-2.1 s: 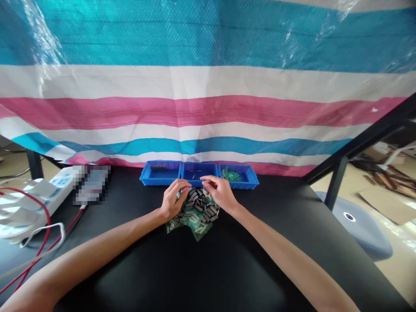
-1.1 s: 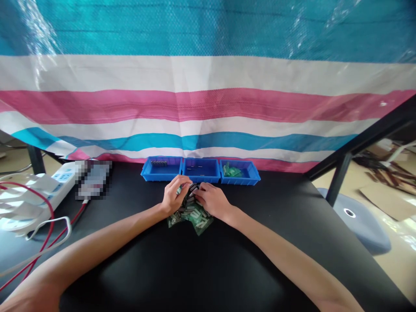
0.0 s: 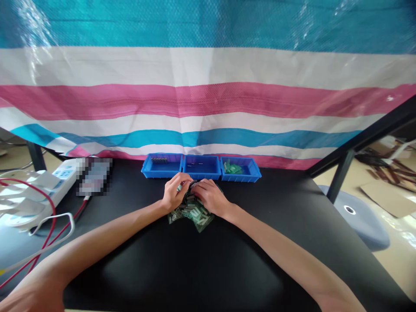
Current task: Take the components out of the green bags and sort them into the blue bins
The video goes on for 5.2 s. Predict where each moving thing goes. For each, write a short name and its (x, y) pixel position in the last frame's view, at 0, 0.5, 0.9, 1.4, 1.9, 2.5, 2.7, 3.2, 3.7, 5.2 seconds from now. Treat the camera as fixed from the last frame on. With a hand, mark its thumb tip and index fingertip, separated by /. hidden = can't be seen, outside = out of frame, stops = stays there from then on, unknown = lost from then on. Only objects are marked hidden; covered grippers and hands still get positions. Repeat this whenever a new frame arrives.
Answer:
left hand: (188, 182)/(192, 181) (197, 184)/(198, 179) (196, 185)/(197, 181) (190, 184)/(190, 179) (192, 183)/(194, 178) (191, 184)/(192, 179) (192, 183)/(192, 179) (192, 184)/(193, 177) stops
right hand: (195, 192)/(191, 192) (207, 182)/(203, 181) (204, 183)/(201, 182) (204, 183)/(201, 184) (202, 185)/(199, 181) (203, 185)/(200, 182) (206, 182)/(203, 183) (203, 185)/(202, 180) (204, 183)/(202, 179) (208, 180)/(205, 187)

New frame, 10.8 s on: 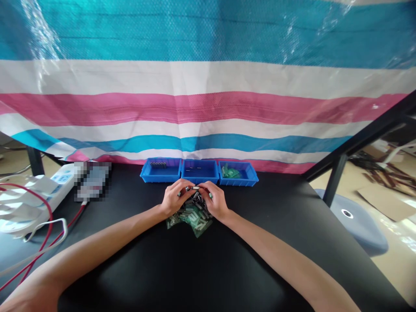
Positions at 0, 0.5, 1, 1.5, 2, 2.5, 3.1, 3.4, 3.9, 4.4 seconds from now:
bunch of small dark cylindrical components: (180, 193) (167, 164) stops
left hand: (193, 190)/(194, 186) (179, 162)/(178, 158) (169, 163)/(168, 162) (167, 164)/(165, 162) (170, 162)/(167, 163) (181, 197)/(179, 195) (192, 187)/(192, 189) (188, 181)/(190, 178) (191, 191)/(191, 184) (194, 191)/(194, 183)

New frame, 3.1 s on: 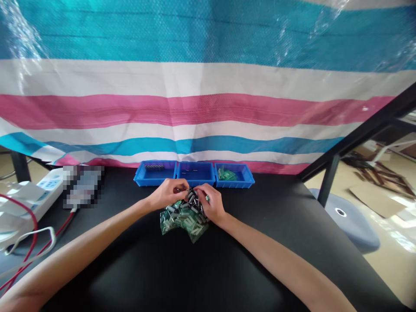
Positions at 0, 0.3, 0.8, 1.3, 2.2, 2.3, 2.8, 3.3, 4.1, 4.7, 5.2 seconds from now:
left hand: (188, 191)/(188, 193) (184, 185)/(186, 181) (187, 195)/(187, 187) stops
right hand: (199, 190)/(194, 192) (199, 190)/(194, 189) (193, 196)/(189, 191) (199, 191)/(197, 196) (198, 193)/(195, 190) (198, 194)/(193, 192) (198, 193)/(193, 191) (198, 192)/(193, 192) (198, 193)/(193, 192) (197, 194)/(192, 190) (192, 198)/(189, 193)

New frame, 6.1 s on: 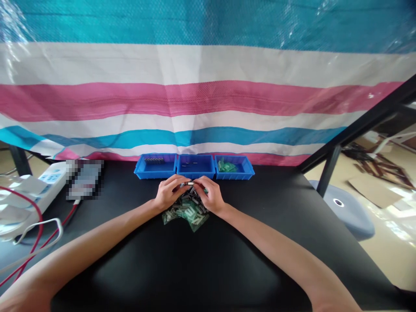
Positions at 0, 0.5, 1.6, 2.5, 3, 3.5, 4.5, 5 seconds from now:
bunch of small dark cylindrical components: (176, 189) (173, 189) (177, 188) (176, 189) (162, 152) (161, 157) (162, 159) (164, 160)
left hand: (188, 187)/(189, 181) (185, 185)/(187, 180) (184, 185)/(188, 182) (189, 188)/(190, 183) (174, 152)/(173, 151) (166, 159)/(163, 158) (178, 169)/(177, 169) (177, 188)/(174, 186)

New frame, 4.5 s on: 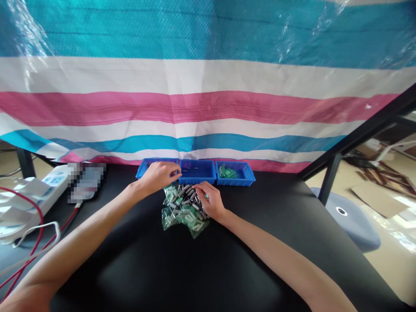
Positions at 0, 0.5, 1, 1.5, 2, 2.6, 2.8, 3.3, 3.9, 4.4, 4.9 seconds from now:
small green bag of components: (170, 192) (172, 194) (189, 187) (191, 183) (191, 186) stops
left hand: (180, 174)/(179, 174) (178, 193)/(175, 190) (191, 183)/(185, 183) (188, 189)/(185, 190) (188, 191)/(185, 191) (187, 190)/(188, 187) (186, 189)/(186, 190) stops
right hand: (198, 189)/(192, 189) (198, 189)/(192, 189) (197, 189)/(197, 188) (198, 189)/(197, 193) (195, 191)/(196, 194) (193, 193)/(195, 197) stops

